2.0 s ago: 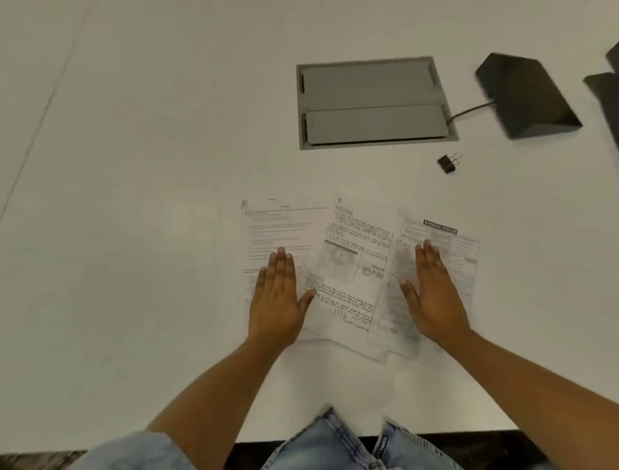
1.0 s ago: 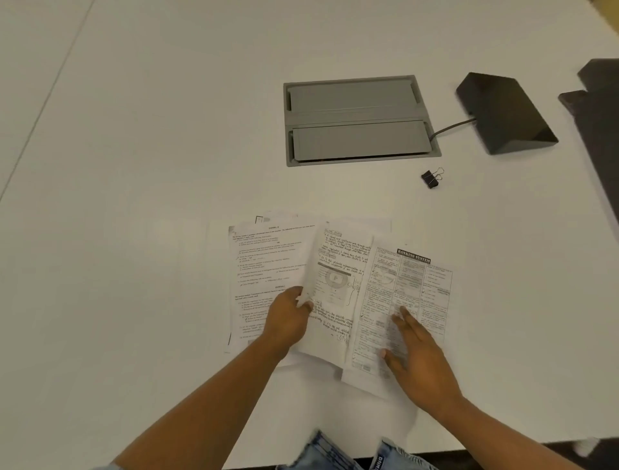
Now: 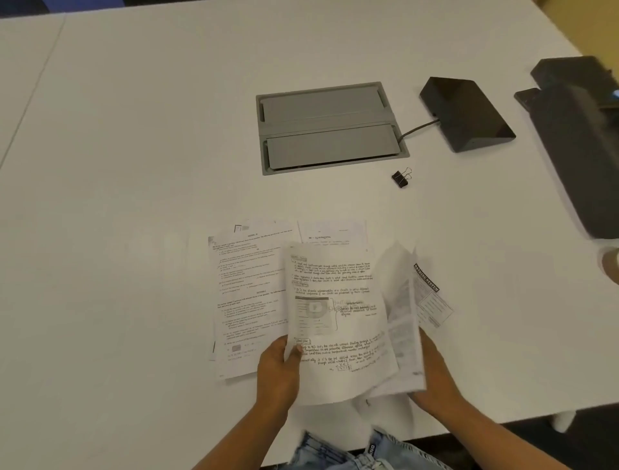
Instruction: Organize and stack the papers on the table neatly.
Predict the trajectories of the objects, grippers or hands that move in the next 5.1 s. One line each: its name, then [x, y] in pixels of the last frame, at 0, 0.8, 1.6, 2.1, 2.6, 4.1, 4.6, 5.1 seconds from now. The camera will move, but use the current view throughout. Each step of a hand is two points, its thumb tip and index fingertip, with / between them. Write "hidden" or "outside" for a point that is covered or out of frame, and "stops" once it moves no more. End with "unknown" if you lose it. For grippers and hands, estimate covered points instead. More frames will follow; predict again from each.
stack of printed papers: [356, 322] [352, 328] [346, 347] [339, 339] [344, 356] [346, 290] [396, 306] [423, 316]
sheets with small table and text: [334, 235] [334, 235] [334, 235] [334, 235] [334, 235] hidden [295, 287] [311, 290]
left hand: [298, 344]/[303, 332] [264, 335]/[266, 317] [288, 347]/[281, 328] [300, 348]/[306, 335] [297, 352]/[305, 345] [272, 361]/[279, 348] [287, 329]/[262, 321] [298, 337]/[265, 324]
right hand: [378, 357]/[384, 329] [367, 361]/[373, 322] [390, 335]/[411, 315] [379, 343]/[401, 319] [375, 361]/[371, 363] [384, 300]/[376, 282] [424, 320]/[419, 308] [448, 334]/[446, 321]

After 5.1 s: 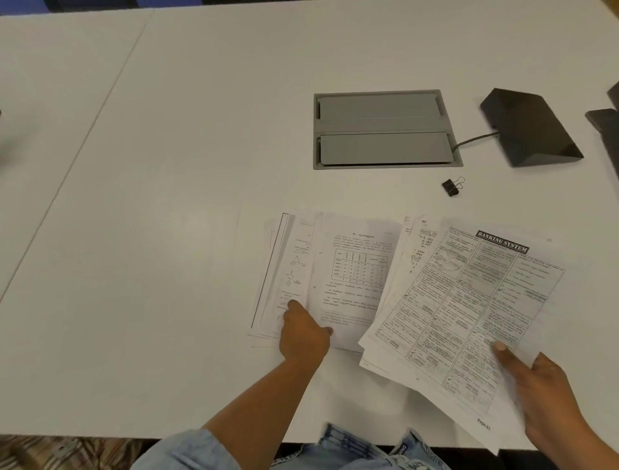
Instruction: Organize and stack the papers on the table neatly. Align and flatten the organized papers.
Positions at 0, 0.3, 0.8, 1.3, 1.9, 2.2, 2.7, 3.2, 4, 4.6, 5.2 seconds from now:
stack of printed papers: [464, 325] [468, 327] [474, 326] [470, 313] [397, 316] [391, 233] [378, 235] [357, 257] [313, 273] [231, 284] [238, 281]
printed text sheets: hidden hidden hidden hidden hidden hidden [360, 300] [360, 300] [360, 300] [361, 279] [393, 274]
left hand: [334, 326]/[303, 309] [324, 311]/[310, 302] [328, 316]/[309, 296] [325, 299]/[328, 295] [317, 278]/[347, 284] [361, 242]/[354, 219] [352, 225]/[355, 209] [330, 252]/[333, 256] [282, 291]/[284, 283] [213, 307]/[213, 298] [220, 302]/[219, 295]
right hand: [492, 344]/[489, 332] [500, 346]/[493, 333] [506, 345]/[501, 331] [504, 328]/[499, 310] [443, 297]/[433, 290] [420, 256]/[417, 235] [401, 253]/[407, 227] [399, 274]/[393, 263] [403, 277]/[395, 292] [374, 305]/[392, 302] [420, 304]/[428, 300]

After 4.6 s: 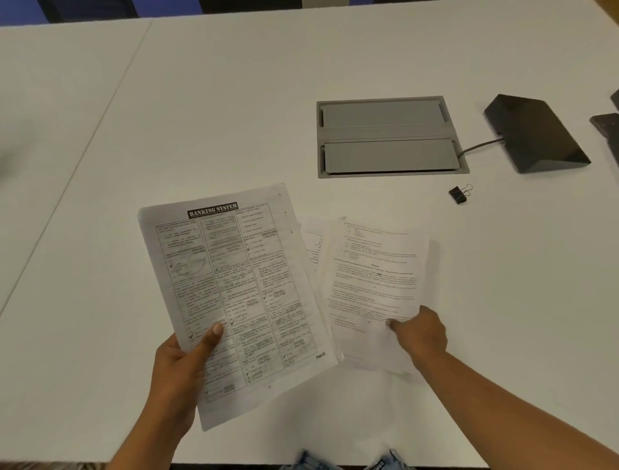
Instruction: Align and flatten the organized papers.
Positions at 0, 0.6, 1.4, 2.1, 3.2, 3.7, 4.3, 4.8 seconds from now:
stack of printed papers: [240, 300] [247, 298] [265, 302] [271, 304] [275, 305] [263, 304] [298, 298] [296, 289]
printed text sheets: [375, 294] [408, 288] [434, 296] [428, 293] [426, 292] [446, 287] [464, 265] [452, 272]
left hand: [222, 326]/[222, 316] [230, 320]/[228, 312] [248, 321]/[247, 312] [255, 322]/[252, 314] [260, 321]/[257, 312] [250, 323]/[249, 316] [287, 305]/[292, 299] [307, 306]/[304, 291]
right hand: [385, 318]/[403, 314] [433, 316]/[440, 311] [454, 322]/[465, 324] [440, 323]/[455, 324] [439, 329]/[450, 329] [459, 324]/[470, 314] [467, 327]/[465, 303] [465, 319]/[466, 297]

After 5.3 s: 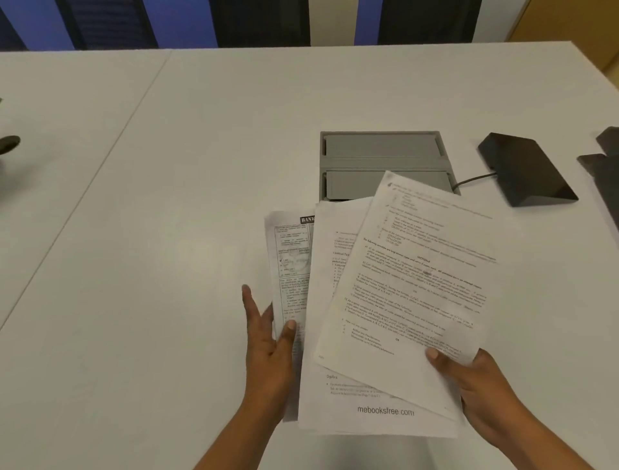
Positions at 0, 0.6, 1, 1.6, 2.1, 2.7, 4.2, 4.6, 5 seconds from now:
stack of printed papers: [300, 310] [296, 318] [305, 332] [336, 377] [344, 370] [390, 274] [404, 287] [425, 319] [442, 320]
printed text sheets: [416, 291] [432, 292] [478, 267] [341, 363] [343, 360] hidden hidden hidden hidden
left hand: [296, 319]/[258, 280] [326, 328]/[312, 327] [309, 333]/[296, 327] [299, 365]/[297, 353] [301, 347]/[300, 319] [346, 281]/[342, 262] [356, 289]/[355, 285] [301, 305]/[269, 300] [300, 324]/[266, 316]
right hand: [428, 352]/[422, 329] [446, 355]/[443, 335] [476, 338]/[472, 314] [370, 393]/[363, 375] [373, 364]/[360, 360] [423, 288]/[428, 258] [414, 319]/[413, 300] [457, 352]/[444, 341] [461, 367]/[458, 359]

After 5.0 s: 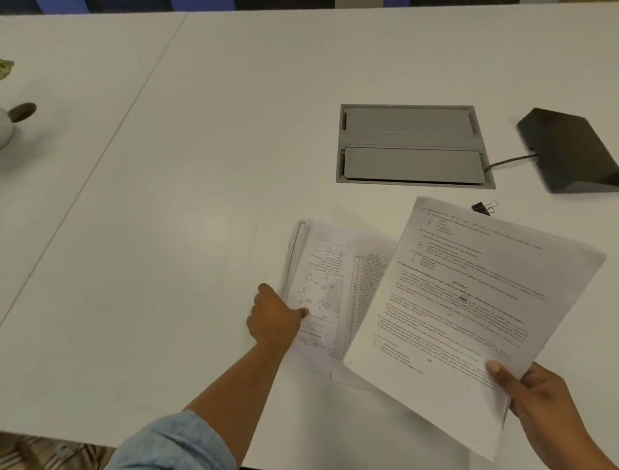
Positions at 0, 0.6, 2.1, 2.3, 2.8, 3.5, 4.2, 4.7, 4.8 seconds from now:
stack of printed papers: [466, 315] [464, 317] [466, 313] [455, 309] [408, 314] [404, 257] [383, 300] [274, 322] [261, 323]
bordered timetable sheets: [295, 266] [306, 294] [255, 291] [252, 283] [384, 291] [410, 258] [387, 302] [275, 323] [261, 324]
sheets with long list table: [366, 286] [366, 286] [366, 286] [366, 286] [366, 286] [366, 286] [366, 286] [366, 286] [427, 309]
left hand: [310, 307]/[275, 297] [309, 305]/[307, 304] [214, 291]/[214, 286] [194, 279]/[199, 277] [312, 276]/[318, 281] [356, 282]/[339, 252] [347, 294]/[336, 276] [247, 318]/[245, 313] [235, 322]/[232, 316]
right hand: [486, 367]/[481, 357] [491, 369]/[478, 350] [488, 358]/[484, 348] [490, 367]/[470, 343] [446, 327]/[435, 315] [439, 295]/[447, 271] [436, 304]/[418, 293] [427, 332]/[471, 334] [423, 339]/[472, 336]

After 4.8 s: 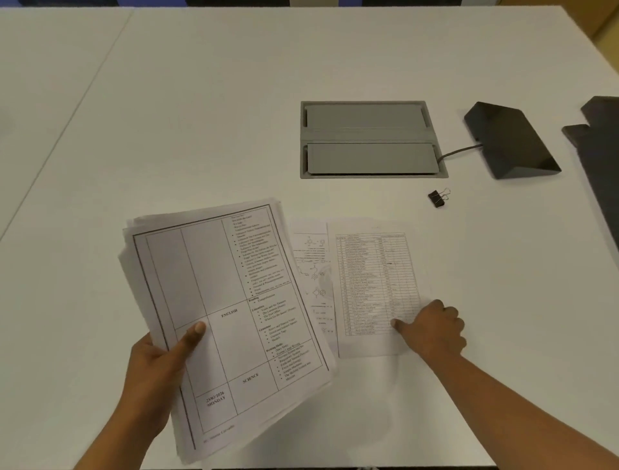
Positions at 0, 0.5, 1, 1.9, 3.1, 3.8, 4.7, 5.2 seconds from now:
stack of printed papers: [229, 322] [210, 330] [192, 336] [210, 319] [323, 272] [312, 284] [196, 335] [170, 315]
bordered timetable sheets: [229, 322] [210, 330] [192, 336] [210, 319] hidden hidden hidden hidden
sheets with long list table: [375, 286] [357, 280] [325, 279] [382, 262] [322, 272] [312, 284] [197, 335] [172, 314]
two-column text sheets: hidden hidden hidden [297, 272] hidden hidden [348, 279] [379, 269]
left hand: [201, 322]/[199, 318] [183, 331]/[179, 324] [165, 337]/[161, 328] [181, 318]/[180, 316] [287, 264]/[278, 242] [272, 290]/[274, 278] [165, 350]/[168, 338] [144, 327]/[147, 319]
right hand: [390, 323]/[433, 315] [381, 309]/[390, 304] [350, 317]/[381, 307] [426, 312]/[426, 297] [359, 278]/[359, 250] [362, 265]/[345, 260] [348, 319]/[382, 310] [409, 305]/[410, 297]

